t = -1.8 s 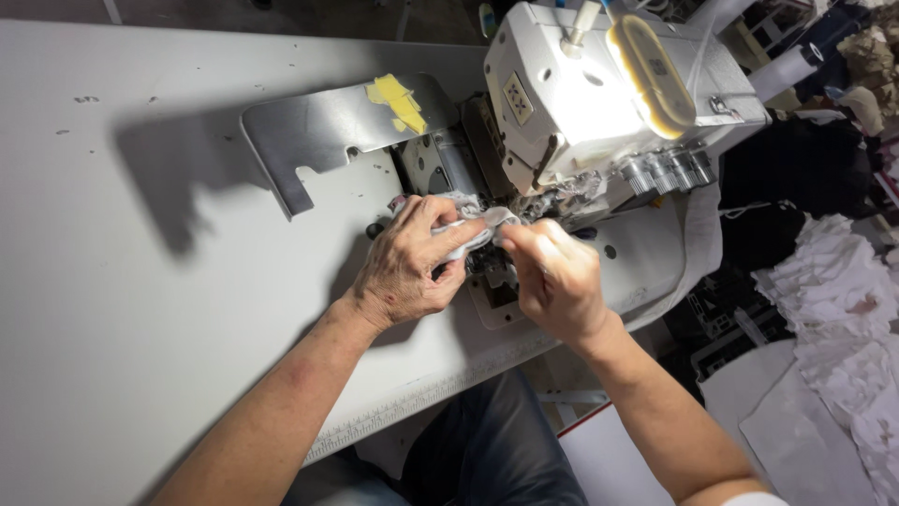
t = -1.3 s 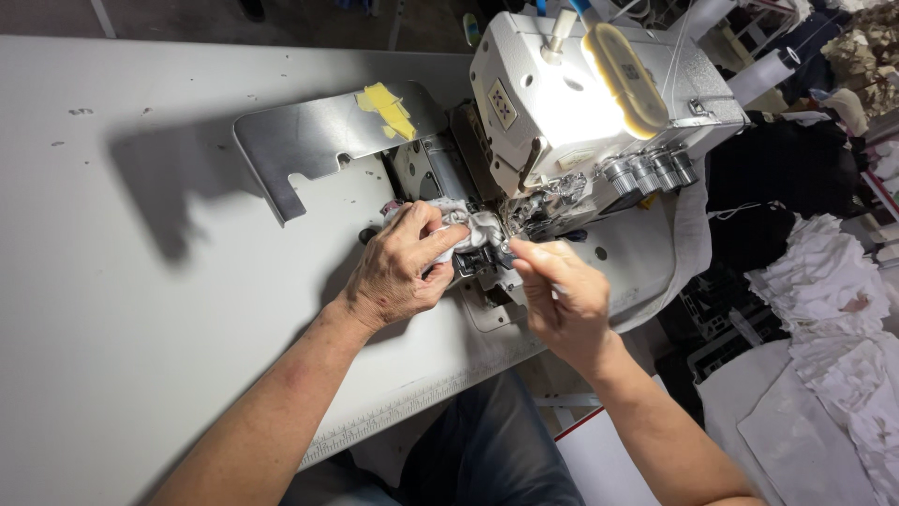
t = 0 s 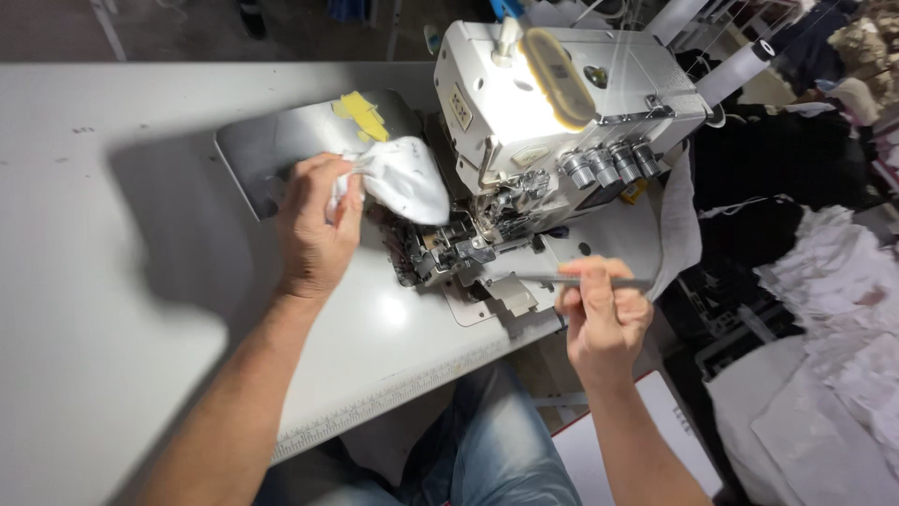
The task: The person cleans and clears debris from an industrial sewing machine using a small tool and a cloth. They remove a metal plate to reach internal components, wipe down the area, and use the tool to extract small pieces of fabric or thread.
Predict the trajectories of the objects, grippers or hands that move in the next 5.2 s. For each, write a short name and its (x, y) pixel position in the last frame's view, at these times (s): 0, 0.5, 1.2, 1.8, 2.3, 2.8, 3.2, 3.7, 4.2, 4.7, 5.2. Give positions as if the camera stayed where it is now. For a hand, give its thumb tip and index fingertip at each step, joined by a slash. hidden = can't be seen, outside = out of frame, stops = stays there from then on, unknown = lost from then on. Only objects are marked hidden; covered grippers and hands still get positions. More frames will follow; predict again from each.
white cleaning cloth: (396, 180) (344, 214) (310, 203) (310, 206) (309, 203) (309, 207) (309, 207) (397, 221) (419, 221) stops
metal tweezers: (573, 280) (546, 279) (458, 239) (468, 231) (476, 224) (455, 225) (477, 214) (559, 242) (499, 237) (491, 230) (478, 227)
left hand: (355, 176)/(349, 166) (329, 238)/(341, 234) (293, 223)/(298, 210) (291, 224)/(293, 212) (291, 223)/(289, 206) (292, 226)/(289, 210) (295, 226)/(289, 212) (388, 237)/(390, 227) (428, 239)/(435, 229) (430, 239)/(432, 235) (420, 245)/(429, 244)
right hand: (592, 266)/(566, 272) (540, 276)/(535, 264) (459, 242)/(449, 242) (477, 217)/(466, 224) (476, 217)/(461, 220) (446, 230)/(441, 240) (453, 218)/(449, 233) (532, 237)/(521, 233) (483, 231)/(473, 229) (482, 218)/(471, 236) (455, 237)/(455, 247)

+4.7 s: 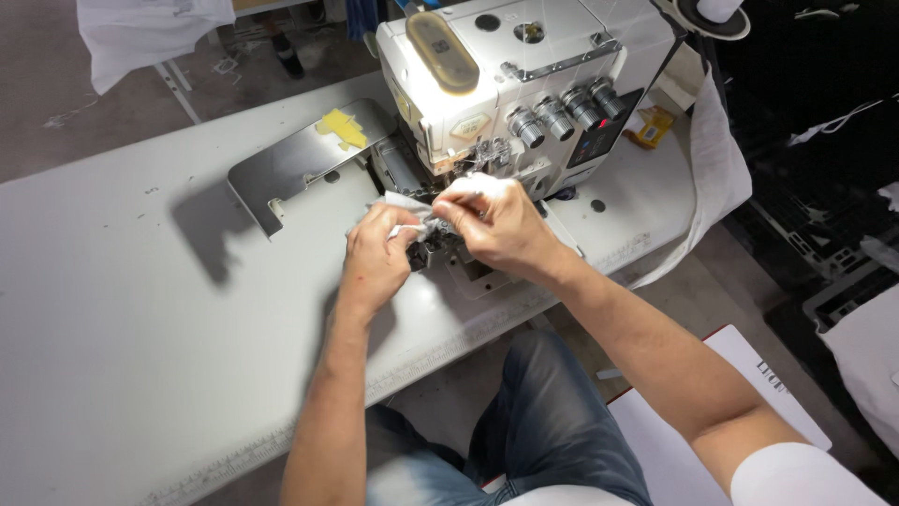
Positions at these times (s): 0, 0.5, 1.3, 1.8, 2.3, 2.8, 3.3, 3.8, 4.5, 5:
white cleaning cloth: (407, 212) (407, 214) (397, 215) (350, 239) (344, 248) (342, 244) (342, 242) (342, 243) (344, 243) (391, 234)
metal tweezers: (449, 208) (442, 208) (460, 204) (438, 203) (431, 203) (443, 212) (437, 210) (429, 241) (428, 266) (509, 285)
left hand: (417, 226)/(419, 222) (411, 234)/(420, 231) (410, 232)/(417, 228) (341, 255)/(335, 249) (350, 267)/(344, 263) (357, 265)/(354, 262) (359, 265)/(355, 263) (362, 267)/(358, 263) (365, 266)/(360, 260) (420, 269)/(420, 266)
right hand: (438, 199)/(432, 217) (422, 221)/(425, 230) (447, 200)/(445, 204) (428, 210)/(420, 220) (416, 205)/(419, 217) (425, 206)/(424, 224) (424, 198)/(418, 211) (422, 236)/(416, 246) (421, 262)/(411, 258) (504, 285)/(498, 270)

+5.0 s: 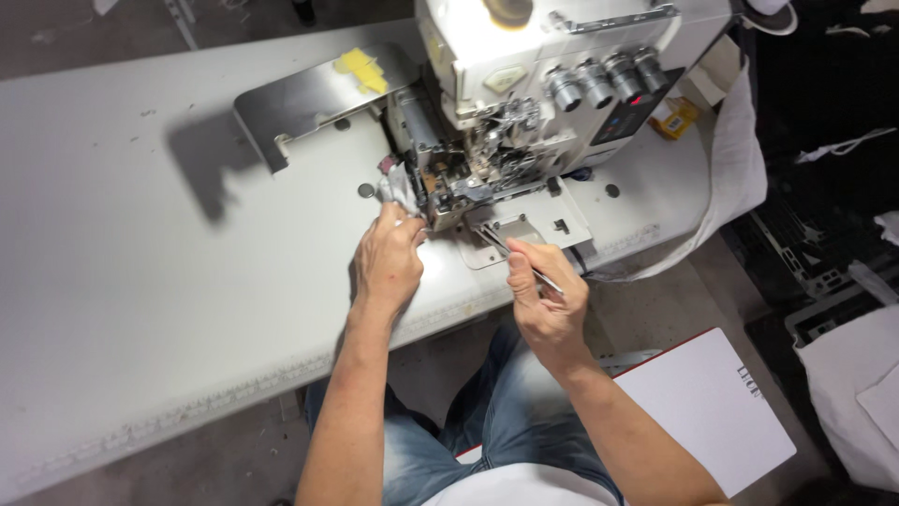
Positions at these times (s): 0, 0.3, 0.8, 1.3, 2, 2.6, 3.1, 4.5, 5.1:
white cleaning cloth: (399, 194) (417, 228) (455, 214) (451, 228) (450, 232) (473, 222) (459, 229) (480, 227) (434, 228)
metal tweezers: (520, 257) (528, 246) (507, 248) (505, 255) (489, 251) (500, 238) (493, 240) (520, 227) (499, 218)
left hand: (426, 234)/(425, 231) (424, 244)/(426, 244) (474, 218)/(469, 206) (470, 242)/(469, 237) (453, 240)/(441, 213) (481, 229)/(485, 222) (465, 236)/(468, 236) (497, 266)/(491, 256) (454, 264)/(447, 259)
right hand: (515, 256)/(511, 240) (535, 265)/(535, 245) (520, 282)/(517, 251) (513, 286)/(512, 255) (502, 273)/(491, 247) (508, 254)/(498, 246) (502, 253)/(488, 258) (528, 247)/(527, 263) (506, 236)/(488, 244)

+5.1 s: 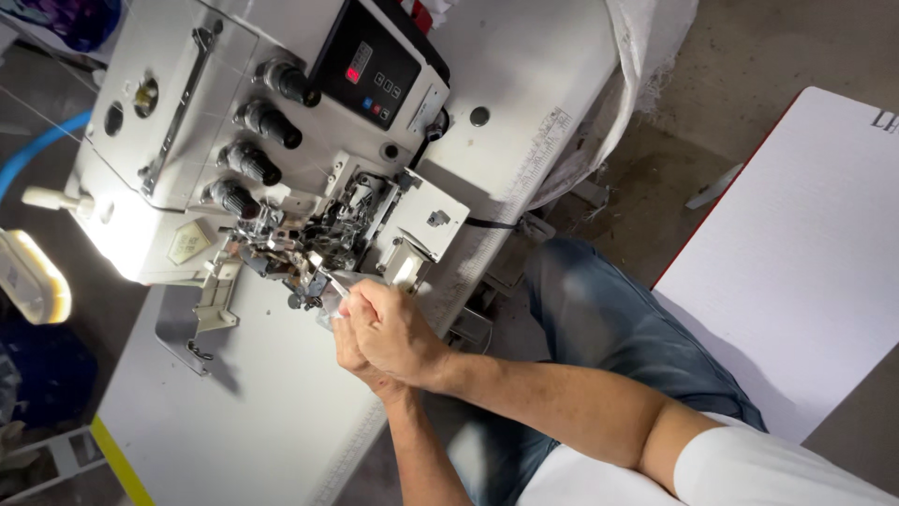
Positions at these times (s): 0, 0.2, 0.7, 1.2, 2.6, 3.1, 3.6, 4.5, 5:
white cleaning cloth: (337, 298) (339, 302) (347, 297) (338, 302) (331, 331) stops
metal tweezers: (339, 287) (340, 278) (355, 293) (340, 285) (371, 293) (339, 278) (358, 291) (354, 290) (350, 310)
left hand: (381, 308)/(371, 309) (383, 313)/(374, 311) (374, 301)/(369, 299) (374, 306)/(368, 305) (341, 349)/(340, 357) (339, 344)/(340, 355) (343, 340)/(340, 357) (339, 355)/(328, 355) (340, 351)/(329, 350)
right hand: (355, 298)/(351, 313) (367, 302)/(366, 302) (377, 315)/(379, 317) (352, 300)/(348, 310) (393, 314)/(397, 321) (363, 305)/(351, 298) (385, 316)/(378, 312) (369, 309)/(365, 305) (360, 316)/(351, 320)

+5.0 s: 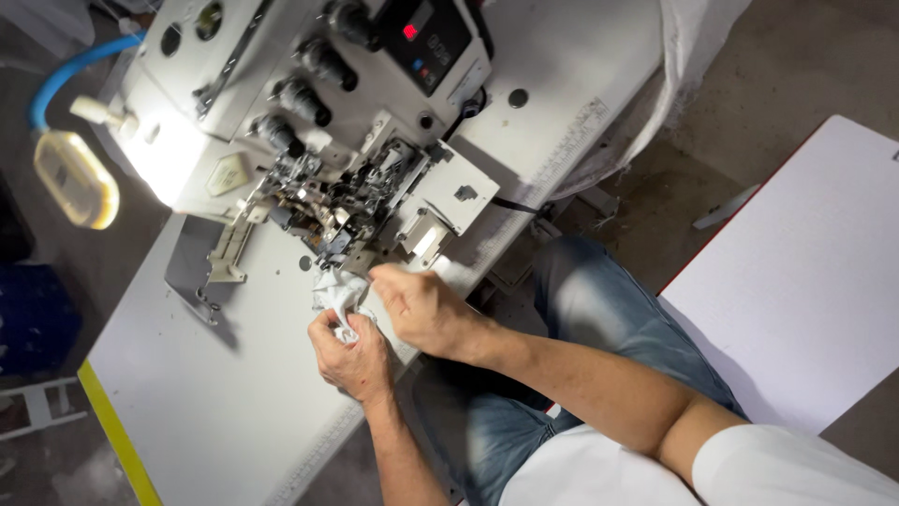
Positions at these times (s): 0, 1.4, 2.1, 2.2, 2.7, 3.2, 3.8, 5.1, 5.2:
white cleaning cloth: (340, 295) (362, 263) (362, 239) (363, 235) (363, 227) (363, 230) (388, 276) (379, 269) (374, 281)
metal tweezers: (368, 275) (408, 260) (391, 248) (382, 248) (365, 238) (366, 242) (404, 271) (404, 260) (403, 255)
left hand: (348, 319)/(338, 316) (376, 267)/(372, 272) (362, 245)/(360, 248) (365, 247)/(364, 249) (369, 249)/(362, 248) (372, 253)/(358, 240) (398, 302)/(396, 292) (397, 293)/(396, 287) (374, 301)/(375, 296)
right hand: (378, 282)/(367, 286) (431, 286)/(416, 270) (408, 263)/(398, 244) (403, 270)/(391, 254) (371, 261)/(367, 250) (373, 239)/(376, 262) (423, 285)/(434, 292) (408, 282)/(422, 294) (422, 271)/(428, 278)

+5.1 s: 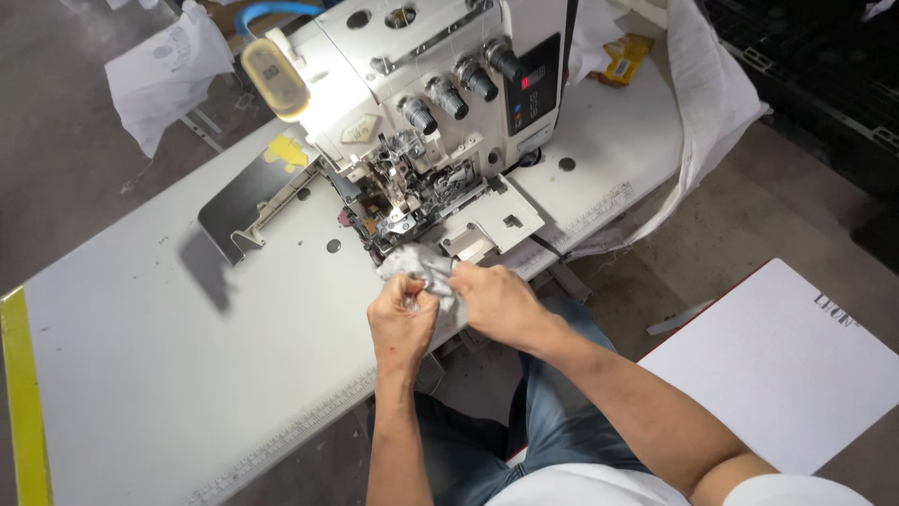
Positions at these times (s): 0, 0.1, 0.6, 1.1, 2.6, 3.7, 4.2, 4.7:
white cleaning cloth: (419, 270) (407, 281) (355, 280) (355, 275) (352, 204) (326, 218) (121, 337) hidden
metal tweezers: (452, 264) (455, 259) (410, 214) (404, 214) (447, 299) (425, 277) (397, 267) (403, 279)
metal cover plate with yellow tape: (253, 190) (253, 190) (253, 190) (253, 190) (253, 190) (253, 190) (253, 190) (257, 210)
left hand: (428, 296)/(430, 291) (401, 300)/(405, 294) (372, 294)/(353, 278) (366, 292)/(354, 279) (354, 231)/(362, 208) (343, 246)/(335, 234) (147, 361)/(103, 339) (234, 263)/(237, 245)
right hand: (453, 284)/(457, 299) (471, 276)/(469, 287) (440, 211)/(447, 227) (444, 207)/(447, 223) (473, 313)/(468, 297) (449, 288)/(443, 275) (422, 294)/(421, 285) (422, 302)/(423, 288)

